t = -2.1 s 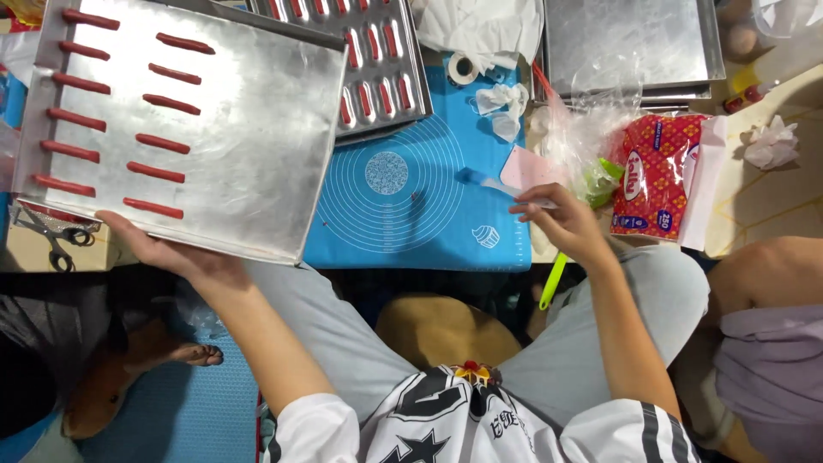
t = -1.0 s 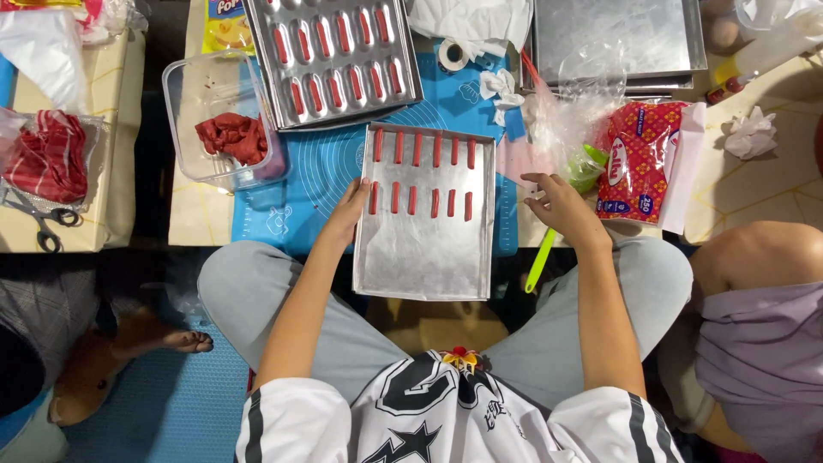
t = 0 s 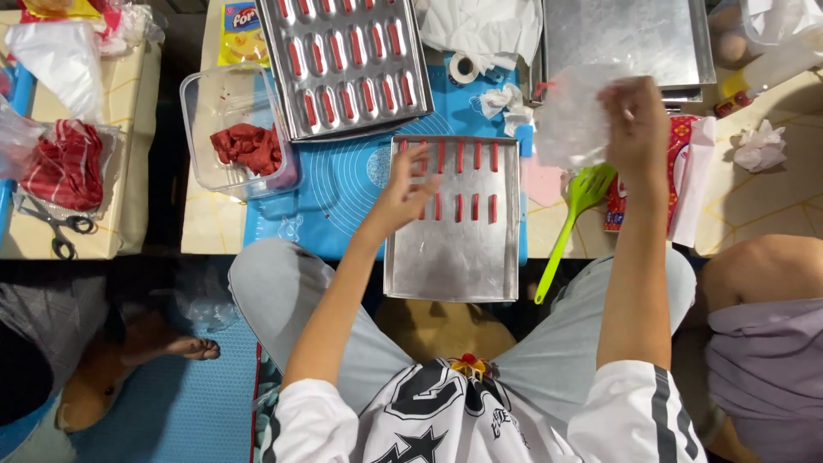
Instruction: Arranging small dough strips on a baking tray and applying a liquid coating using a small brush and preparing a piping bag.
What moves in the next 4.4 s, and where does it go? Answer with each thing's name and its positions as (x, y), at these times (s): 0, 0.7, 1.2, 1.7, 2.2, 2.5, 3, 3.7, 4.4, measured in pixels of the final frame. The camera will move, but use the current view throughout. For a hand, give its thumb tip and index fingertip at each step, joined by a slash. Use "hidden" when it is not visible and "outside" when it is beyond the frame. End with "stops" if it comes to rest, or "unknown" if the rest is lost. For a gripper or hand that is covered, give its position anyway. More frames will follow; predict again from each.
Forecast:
clear plastic piping bag: (575, 118) (453, 188) (457, 206) (438, 207) (440, 195) (437, 193) (406, 170) (344, 213) (149, 164)
pink dough scraper: (541, 181) (541, 181) (541, 181) (541, 181) (541, 181) (541, 181) (541, 181) (536, 169) (283, 95)
left hand: (439, 178)/(427, 144) (423, 168)/(430, 163) (432, 197)/(434, 180) (399, 172)/(402, 157) (409, 177)/(421, 164) (405, 166)/(418, 169) (349, 145)/(395, 144) (323, 209)/(349, 217) (173, 169)/(149, 178)
right hand: (604, 95)/(611, 94) (493, 208)/(495, 171) (504, 164)/(498, 163) (465, 180)/(470, 183) (476, 157)/(467, 157) (462, 161)/(457, 167) (519, 164)/(530, 147) (552, 179)/(555, 137) (397, 97)/(400, 65)

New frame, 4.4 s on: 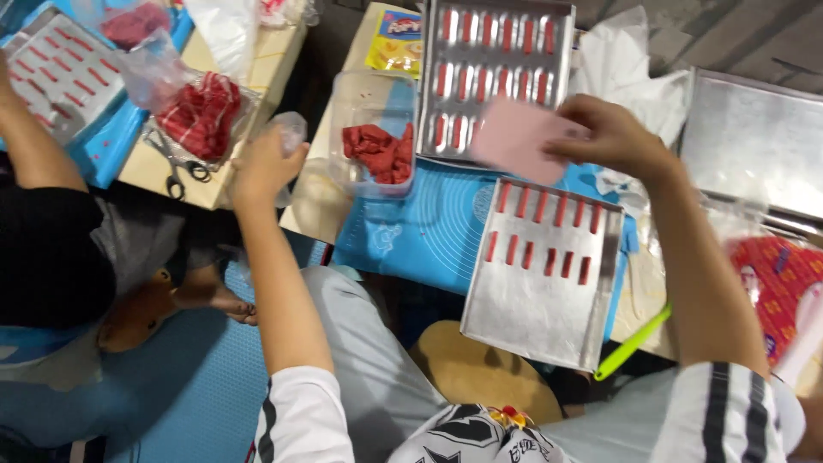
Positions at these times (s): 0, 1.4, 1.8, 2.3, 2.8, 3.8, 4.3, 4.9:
clear plastic piping bag: (288, 135) (328, 137) (330, 134) (331, 143) (332, 147) (335, 144) (331, 146) (343, 115)
pink dough scraper: (525, 139) (356, 124) (354, 118) (361, 114) (359, 76) (356, 121) (358, 87) (482, 174)
lump of red dough: (378, 150) (378, 150) (378, 150) (378, 150) (378, 150) (355, 116) (352, 86) (442, 122)
left hand: (312, 147)/(286, 148) (326, 147)/(325, 147) (328, 147)/(326, 148) (328, 153)/(326, 151) (331, 156)/(326, 157) (334, 154)/(331, 147) (332, 153)/(330, 147) (296, 116)/(326, 100)
right hand: (545, 150)/(555, 122) (385, 132)/(364, 132) (378, 132)/(359, 131) (388, 120)/(373, 113) (401, 84)/(373, 68) (372, 132)/(352, 93) (392, 114)/(354, 86) (475, 135)/(470, 134)

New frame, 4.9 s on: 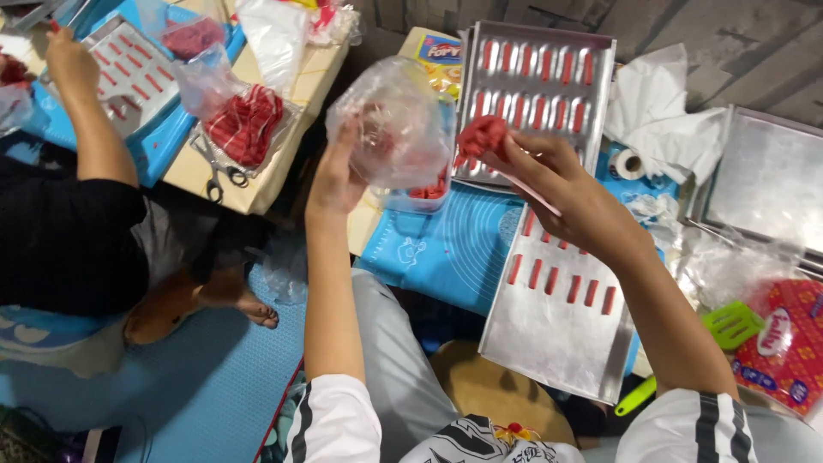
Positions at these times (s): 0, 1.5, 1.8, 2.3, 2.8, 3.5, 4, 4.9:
clear plastic piping bag: (390, 125) (383, 155) (369, 154) (508, 230) (584, 251) (645, 234) (674, 280) (724, 241)
pink dough scraper: (521, 184) (522, 123) (443, 144) (432, 168) stops
lump of red dough: (482, 136) (365, 156) (348, 149) (560, 240) (715, 344) outside (747, 408) (763, 333)
left hand: (348, 123)/(375, 110) (324, 157)/(356, 131) (310, 159)/(343, 136) (478, 197)/(502, 201) (538, 224)/(552, 207) (591, 171)/(606, 171) (709, 237)/(730, 244) (604, 317)/(610, 335)
right hand: (517, 147)/(506, 149) (557, 99)/(545, 98) (474, 137)/(470, 119) (559, 229)/(545, 199) (667, 262)/(650, 223) (701, 268)/(742, 217) (589, 262)/(581, 249) (730, 233)/(693, 226)

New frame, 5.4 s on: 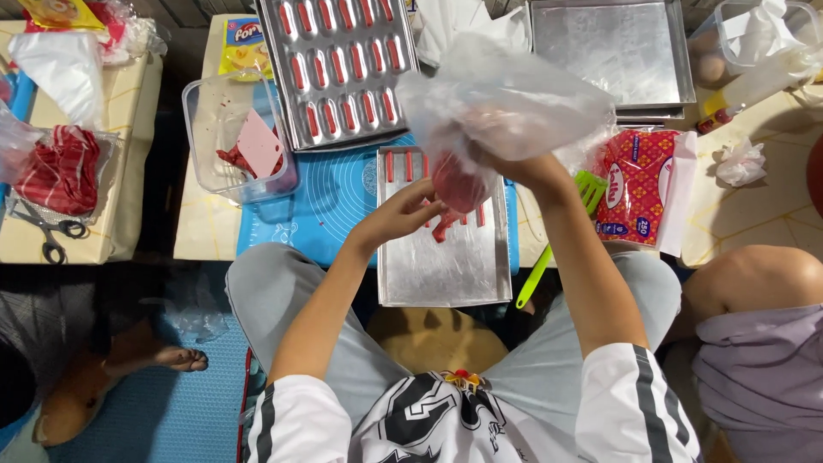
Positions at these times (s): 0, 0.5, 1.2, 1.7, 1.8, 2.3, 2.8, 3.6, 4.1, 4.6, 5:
clear plastic piping bag: (489, 122) (562, 127) (502, 134) (405, 169) (409, 154) (381, 171) (347, 152) (349, 148) (352, 150) (352, 157) (319, 147)
lump of red dough: (457, 180) (515, 158) (454, 213) (433, 217) (427, 209) (421, 211) (391, 221) (390, 218) (386, 226) (395, 232) (368, 214)
left hand: (449, 206)/(454, 207) (403, 161)/(414, 158) (436, 197)/(438, 156) (434, 209)/(431, 195) (420, 193)/(430, 187) (422, 163)/(436, 161) (370, 147)/(404, 134) (389, 155)/(415, 164) (393, 154)/(414, 159) (387, 150)/(415, 145) (336, 133)/(370, 108)
right hand: (452, 157)/(455, 136) (525, 133)/(525, 133) (524, 106)/(499, 124) (396, 185)/(388, 147) (415, 171)/(410, 147) (415, 196)/(402, 205) (387, 212)/(389, 231) (398, 204)/(386, 229) (392, 210)/(372, 230) (380, 215)/(383, 244) (381, 232)/(387, 191)

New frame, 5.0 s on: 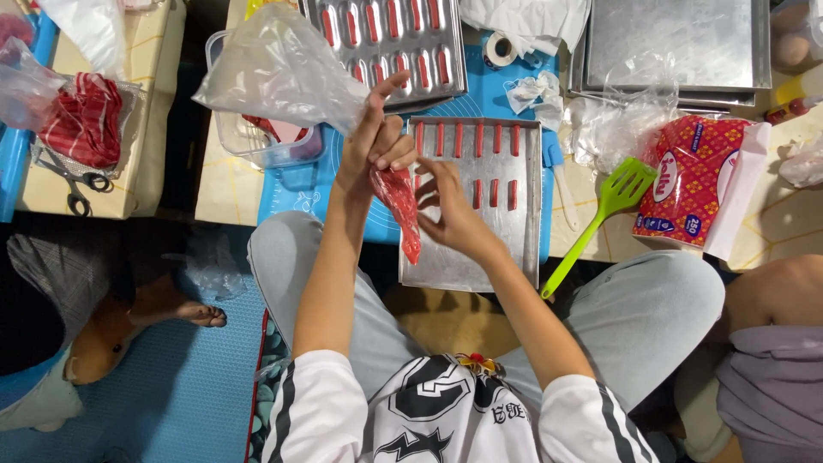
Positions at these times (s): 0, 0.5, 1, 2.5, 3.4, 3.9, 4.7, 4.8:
clear plastic piping bag: (347, 116) (436, 173) (482, 246) (455, 245) (460, 251) (454, 259) stops
lump of red dough: (397, 195) (510, 152) (528, 162) (472, 186) (478, 189) (486, 203) (481, 214) (482, 214)
left hand: (368, 101)/(407, 73) (453, 171)/(463, 164) (443, 157)/(456, 147) (467, 165)/(470, 161) (476, 177)/(467, 176) (473, 174)/(477, 168) (481, 187)/(476, 187) (479, 188)/(474, 186)
right hand: (407, 212)/(417, 169) (525, 149)/(499, 137) (531, 165)/(511, 177) (459, 184)/(455, 199) (465, 185)/(459, 194) (508, 182)/(472, 192) (491, 195)/(468, 191) (491, 193)/(468, 203)

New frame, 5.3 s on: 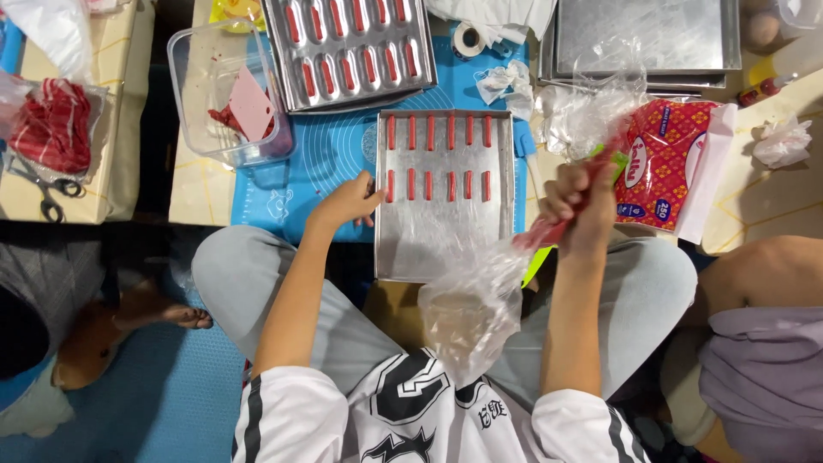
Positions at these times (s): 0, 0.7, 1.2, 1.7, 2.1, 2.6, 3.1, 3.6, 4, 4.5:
flat metal baking tray with dough strips: (445, 195) (439, 216) (415, 189) (426, 176) (426, 174) stops
clear plastic piping bag: (508, 268) (526, 272) (509, 280) (544, 269) (547, 273) stops
lump of red dough: (572, 199) (590, 199) (544, 198) hidden hidden hidden hidden hidden hidden hidden
left hand: (382, 199)/(371, 195) (385, 252)/(377, 230) (409, 247)/(406, 243) (425, 278)/(426, 255) (351, 191)/(335, 198) (344, 177)/(333, 197) (338, 179)/(333, 192) stops
right hand: (623, 155)/(585, 186) (635, 166)/(597, 183) (561, 158)/(539, 177) (474, 218)/(493, 210) (467, 226)/(489, 214) (460, 230)/(481, 220) (463, 229)/(481, 218) (465, 230)/(483, 219) stops

